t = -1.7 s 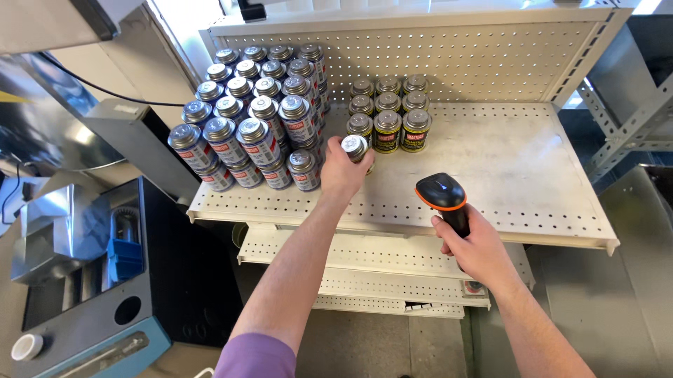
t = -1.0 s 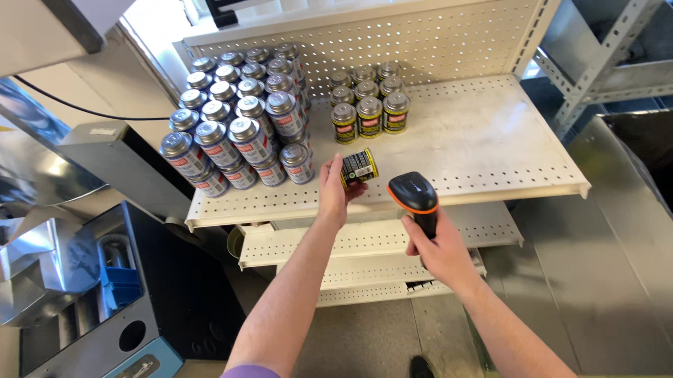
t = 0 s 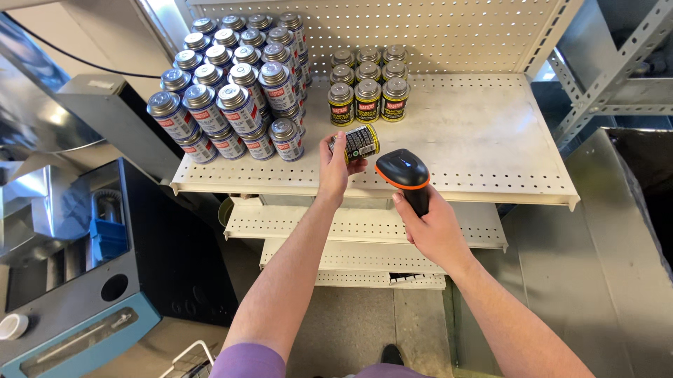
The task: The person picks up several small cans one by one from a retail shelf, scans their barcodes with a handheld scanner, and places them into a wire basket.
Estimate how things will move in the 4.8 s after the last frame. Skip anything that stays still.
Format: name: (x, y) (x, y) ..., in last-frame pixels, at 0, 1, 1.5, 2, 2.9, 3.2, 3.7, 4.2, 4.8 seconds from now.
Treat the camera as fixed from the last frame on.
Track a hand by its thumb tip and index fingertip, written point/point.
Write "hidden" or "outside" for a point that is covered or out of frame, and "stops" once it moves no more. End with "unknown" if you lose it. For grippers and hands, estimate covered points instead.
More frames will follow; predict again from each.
black and orange barcode scanner: (406, 176) (402, 173) (374, 182) (285, 264) outside outside outside outside (313, 239)
small black and yellow can: (357, 144) (343, 145) (303, 196) outside outside outside outside outside hidden
left hand: (340, 132)/(340, 135) (323, 133)/(322, 141) (281, 187)/(286, 184) outside outside outside outside outside (304, 318)/(293, 295)
right hand: (398, 197)/(402, 207) (397, 194)/(404, 203) (373, 205)/(377, 207) (292, 284)/(298, 282) outside outside outside outside (314, 259)/(323, 261)

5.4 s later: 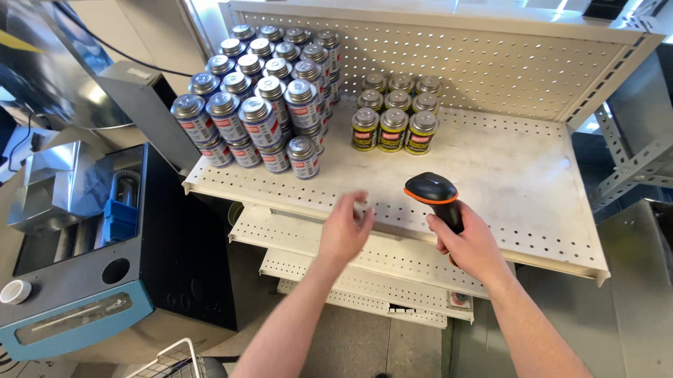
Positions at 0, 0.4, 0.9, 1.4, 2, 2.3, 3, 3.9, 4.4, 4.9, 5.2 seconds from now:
black and orange barcode scanner: (435, 195) (453, 190) (443, 192) (447, 198) (433, 210) (430, 218) (432, 222) (420, 221) (414, 223) (392, 219) (343, 242)
small black and yellow can: (365, 129) (365, 129) (369, 127) (364, 131) (372, 170) (380, 173) (386, 173) (376, 170) (372, 171) (338, 212) (278, 305)
left hand: (374, 212)/(366, 195) (374, 147)/(344, 113) (387, 141)/(356, 112) (377, 134)/(349, 118) (352, 157)/(358, 159) (362, 157)/(367, 159) (367, 161)/(370, 161) (358, 157)/(362, 160) (354, 157)/(358, 160) (318, 199)/(328, 199) (265, 314)/(264, 300)
right hand: (426, 220)/(435, 226) (443, 213)/(448, 221) (430, 214)/(436, 225) (432, 220)/(437, 232) (414, 229)/(422, 237) (414, 240)/(419, 256) (421, 246)/(423, 255) (408, 239)/(411, 257) (401, 241)/(406, 257) (385, 243)/(390, 248) (342, 265)/(348, 268)

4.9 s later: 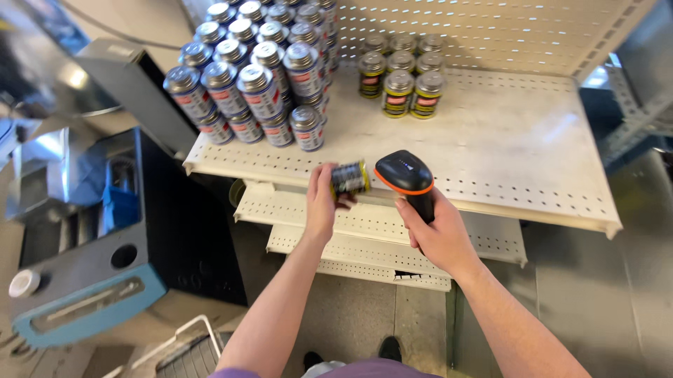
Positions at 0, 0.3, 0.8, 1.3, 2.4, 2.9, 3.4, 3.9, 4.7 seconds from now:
black and orange barcode scanner: (407, 180) (357, 207) (263, 289) (204, 377) outside outside (229, 305) (370, 200) (450, 141)
small black and yellow can: (348, 178) (293, 275) outside outside outside outside outside hidden hidden
left hand: (327, 166)/(336, 166) (282, 284)/(279, 271) outside outside outside outside outside (290, 290)/(287, 277) (380, 136)/(363, 114)
right hand: (402, 203)/(406, 209) (358, 229)/(363, 232) (273, 308)/(278, 304) outside outside outside (229, 324)/(239, 329) (367, 221)/(369, 232) (433, 157)/(439, 165)

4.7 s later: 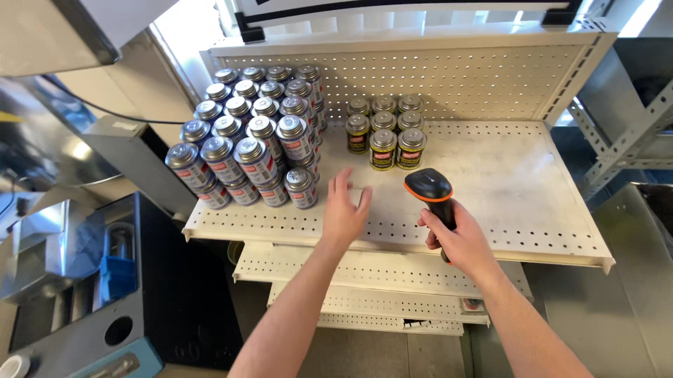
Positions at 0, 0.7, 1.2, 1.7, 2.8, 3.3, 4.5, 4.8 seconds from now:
black and orange barcode scanner: (432, 193) (441, 186) (451, 184) (434, 187) (385, 223) (390, 221) (376, 232) (318, 274)
small black and yellow can: (383, 150) (383, 150) (384, 149) (357, 189) (338, 192) (345, 190) (323, 245) (308, 372)
left hand: (368, 191)/(349, 171) (398, 170)/(385, 134) (395, 158)/(372, 125) (356, 200)/(322, 186) (320, 187)/(322, 183) (326, 184)/(328, 181) (298, 237)/(302, 231) (281, 365)/(298, 357)
right hand: (419, 210)/(426, 216) (424, 201)/(431, 210) (435, 200)/(441, 209) (429, 210)/(432, 216) (377, 246)/(385, 252) (385, 243)/(390, 251) (374, 257)/(385, 269) (324, 299)/(339, 305)

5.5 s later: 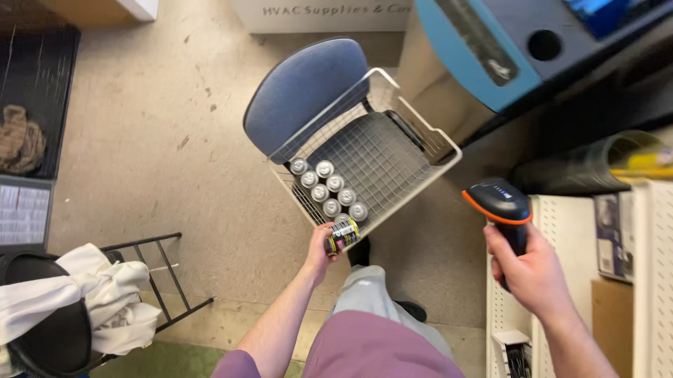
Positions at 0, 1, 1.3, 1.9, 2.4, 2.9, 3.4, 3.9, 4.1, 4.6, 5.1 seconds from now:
black and orange barcode scanner: (501, 210) (371, 163) (371, 165) (437, 179) outside outside outside outside outside outside outside
small black and yellow can: (341, 235) (315, 158) (314, 159) (312, 153) stops
left hand: (331, 232)/(334, 225) (325, 164)/(310, 153) (324, 166)/(310, 156) (335, 201)/(333, 187) (435, 267)/(446, 248) outside outside outside outside outside outside
right hand: (488, 231)/(493, 244) (365, 176)/(372, 187) (365, 176)/(371, 187) (426, 193)/(429, 196) outside outside outside outside outside outside outside

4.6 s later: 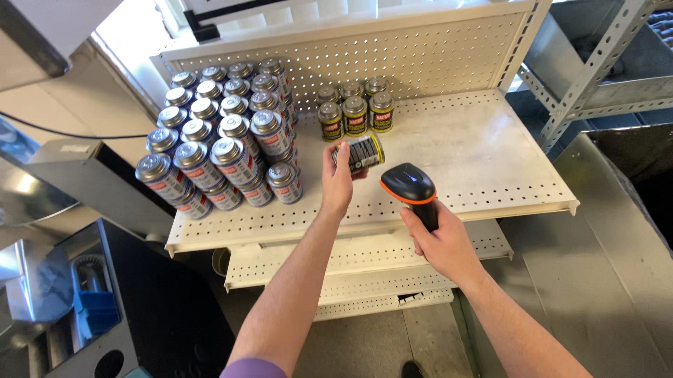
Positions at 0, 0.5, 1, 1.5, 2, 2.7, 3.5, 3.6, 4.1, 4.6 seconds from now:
black and orange barcode scanner: (412, 190) (413, 187) (417, 182) (419, 179) (380, 196) (272, 357) outside outside outside outside
small black and yellow can: (362, 152) (358, 151) (358, 153) (353, 154) (328, 230) outside outside outside outside outside
left hand: (343, 145)/(344, 144) (340, 144)/(339, 142) (339, 146)/(339, 146) (335, 146)/(335, 150) (306, 233)/(309, 226) outside outside outside outside outside
right hand: (404, 210)/(413, 228) (406, 208)/(415, 219) (412, 204)/(418, 212) (416, 201)/(422, 209) (382, 220)/(384, 220) (286, 371)/(297, 363) outside outside outside outside

